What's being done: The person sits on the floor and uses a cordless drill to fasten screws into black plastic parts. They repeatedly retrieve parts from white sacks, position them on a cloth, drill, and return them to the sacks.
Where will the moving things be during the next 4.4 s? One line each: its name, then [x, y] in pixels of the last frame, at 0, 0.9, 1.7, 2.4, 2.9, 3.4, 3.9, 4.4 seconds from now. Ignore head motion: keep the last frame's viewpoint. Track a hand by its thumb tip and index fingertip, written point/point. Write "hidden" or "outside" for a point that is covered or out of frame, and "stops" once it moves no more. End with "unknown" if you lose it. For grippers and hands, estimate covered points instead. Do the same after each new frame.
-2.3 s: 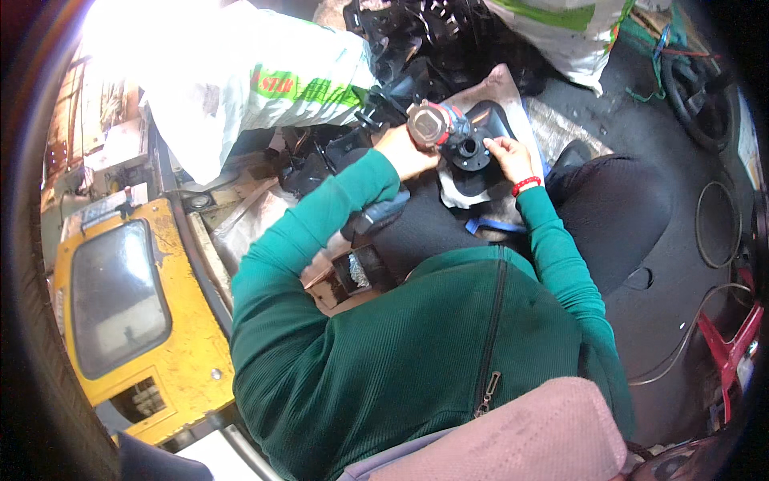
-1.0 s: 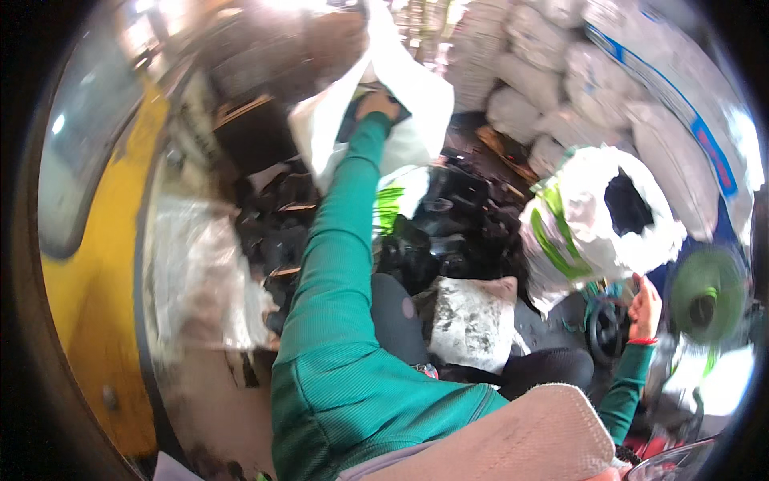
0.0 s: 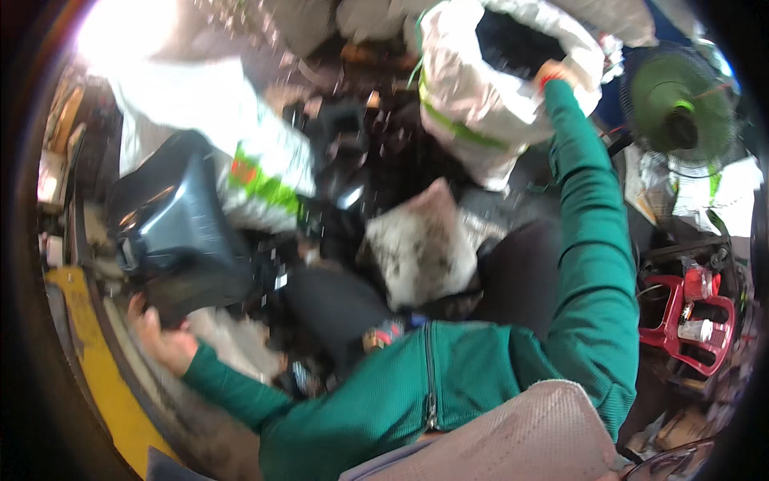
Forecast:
blue and red cordless drill: [380, 337] [380, 337] [379, 349] [392, 332] [400, 324] [382, 330] [397, 332] [378, 264]
black plastic housing: [180, 222] [420, 244] stops
round black plastic flange: hidden [436, 245] [424, 235] [421, 247] [421, 247] [421, 247] [421, 247] [415, 243]
handful of silver screws: hidden hidden hidden [460, 272] [458, 282] [456, 289] [454, 288] hidden
left hand: [148, 313]/[135, 289] [372, 239]/[367, 225] [390, 353]/[373, 323] [408, 337]/[388, 288] [406, 336]/[388, 289] [391, 345]/[375, 314] [399, 340]/[389, 296] [388, 281]/[370, 265]
right hand: [541, 79]/[546, 75] [450, 230]/[451, 236] [422, 225]/[429, 217] [465, 245]/[436, 245] [458, 251]/[429, 258] [445, 274]/[436, 273] [441, 268]/[429, 270] [426, 236]/[432, 242]

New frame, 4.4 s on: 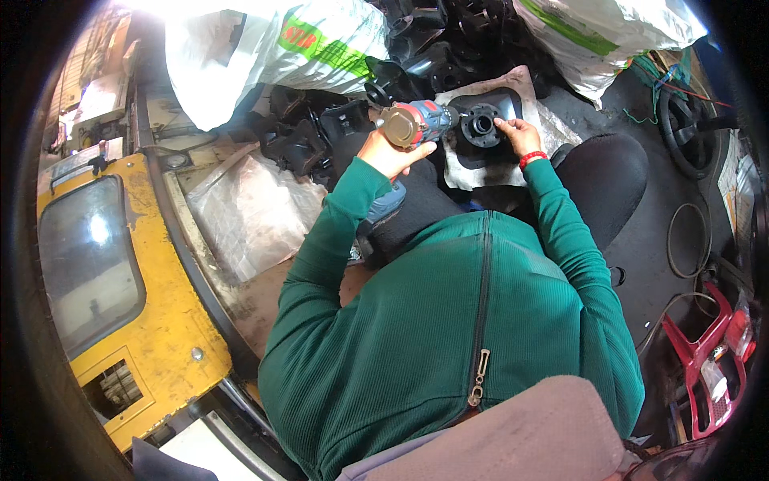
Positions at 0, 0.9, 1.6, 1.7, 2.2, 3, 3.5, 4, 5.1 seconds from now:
blue and red cordless drill: [411, 127] [412, 111] [418, 103] [422, 102] [431, 115] [447, 152] [436, 160] [419, 158] [432, 139]
left hand: [432, 153]/[418, 134] [438, 135]/[429, 120] [437, 127]/[426, 121] [440, 129]/[428, 115] [447, 135]/[438, 117] [463, 191]/[453, 167] [447, 199]/[444, 163] [435, 202]/[428, 169] [441, 165]/[430, 145]
right hand: [494, 120]/[501, 128] [486, 112]/[491, 123] [488, 116]/[496, 123] [488, 116]/[497, 125] [490, 124]/[500, 133] [527, 130]/[494, 133] [513, 141]/[488, 127] [505, 147]/[492, 140] [495, 130]/[500, 135]

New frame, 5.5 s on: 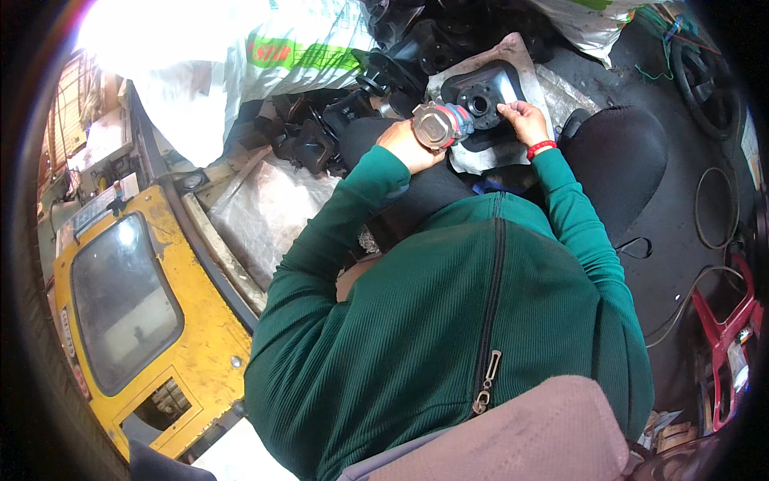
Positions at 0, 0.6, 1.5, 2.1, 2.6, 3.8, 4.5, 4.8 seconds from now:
blue and red cordless drill: [439, 126] [434, 126] [430, 154] [425, 166] [445, 179] [457, 120] [443, 143] [444, 157]
handful of silver screws: hidden hidden [523, 163] [517, 156] [515, 157] hidden [529, 139] [519, 149]
left hand: [441, 153]/[433, 129] [445, 153]/[433, 134] [444, 195]/[435, 161] [441, 199]/[429, 160] [443, 204]/[442, 155] [460, 146]/[453, 121] [456, 177]/[447, 145] [456, 195]/[449, 156]
right hand: [497, 105]/[501, 111] [503, 99]/[507, 103] [515, 136]/[499, 128] [510, 126]/[500, 121] [503, 125]/[497, 123] [487, 123]/[497, 134] [521, 116]/[509, 111] [520, 121]/[495, 113]

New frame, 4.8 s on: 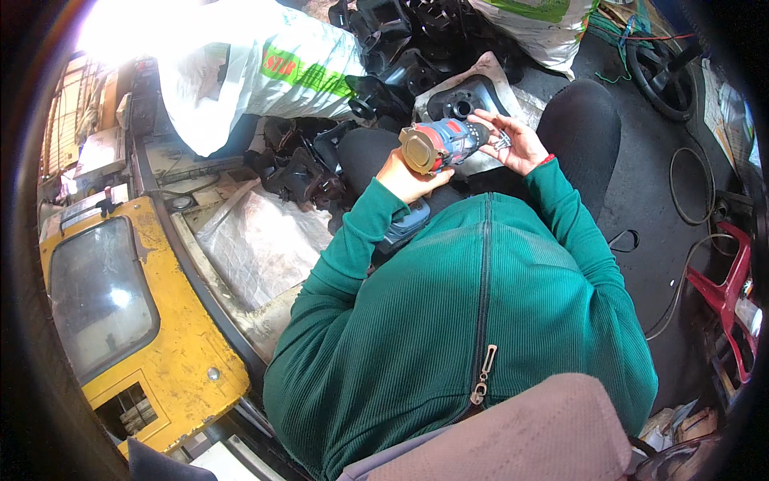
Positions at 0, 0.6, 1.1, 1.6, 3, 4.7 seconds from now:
blue and red cordless drill: [435, 146] [410, 146] [427, 149] [411, 105] [429, 94] hidden
black plastic housing: [465, 103] [465, 103] [465, 103] [469, 116] [465, 122] [358, 51]
round black plastic flange: [461, 108] [461, 108] [461, 108] [461, 116] [457, 129] [367, 37]
left hand: [449, 179]/[439, 145] [428, 180]/[418, 154] [433, 181]/[425, 133] [429, 129]/[415, 110] [436, 117]/[426, 108] [246, 65]/[242, 62]
right hand: [499, 114]/[476, 112] [484, 124]/[476, 123] [487, 121]/[475, 120] [486, 112]/[487, 118] [469, 123]/[480, 131] outside

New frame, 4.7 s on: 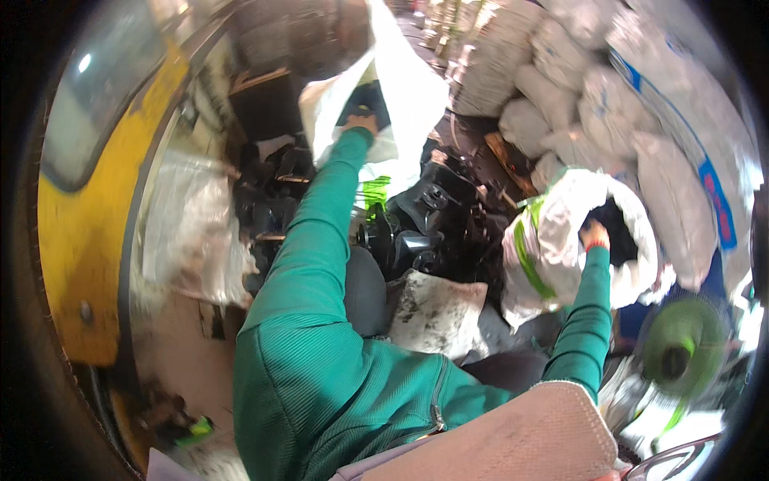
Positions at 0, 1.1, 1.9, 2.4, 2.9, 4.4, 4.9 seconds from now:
blue and red cordless drill: hidden hidden [370, 363] [370, 363] [370, 363] [415, 343] [407, 333]
black plastic housing: hidden hidden hidden [471, 151] [440, 314] [457, 324] [457, 324]
left hand: [355, 107]/[354, 100] [360, 120]/[346, 117] [378, 105]/[363, 103] [419, 108]/[409, 79] [432, 283]/[422, 275] [413, 371]/[422, 336] [407, 366]/[410, 332]
right hand: [579, 220]/[589, 209] [600, 372]/[597, 369] [596, 338]/[593, 336] [587, 352]/[583, 346] [476, 336]/[474, 342] [482, 338]/[465, 321] [463, 344]/[457, 331]

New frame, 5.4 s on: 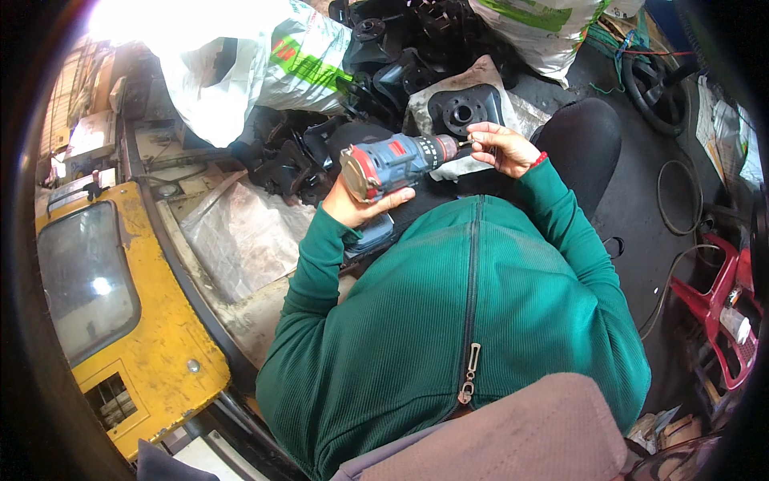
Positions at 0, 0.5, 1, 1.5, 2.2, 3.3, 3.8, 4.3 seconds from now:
blue and red cordless drill: [387, 166] [401, 176] [395, 126] [394, 117] [397, 99] [427, 97] [412, 108] [420, 153]
left hand: [409, 198]/[398, 159] [418, 198]/[409, 150] [413, 151]/[395, 128] [415, 141]/[397, 118] [417, 125]/[405, 107] [431, 121]/[425, 106] [430, 132]/[418, 123] [438, 181]/[422, 154]
right hand: [479, 133]/[469, 128] [479, 129]/[467, 133] [473, 115]/[481, 125] [471, 108]/[479, 119] [463, 102]/[469, 110] [472, 112]/[486, 121] [488, 103]/[487, 105] [492, 124]/[481, 107]

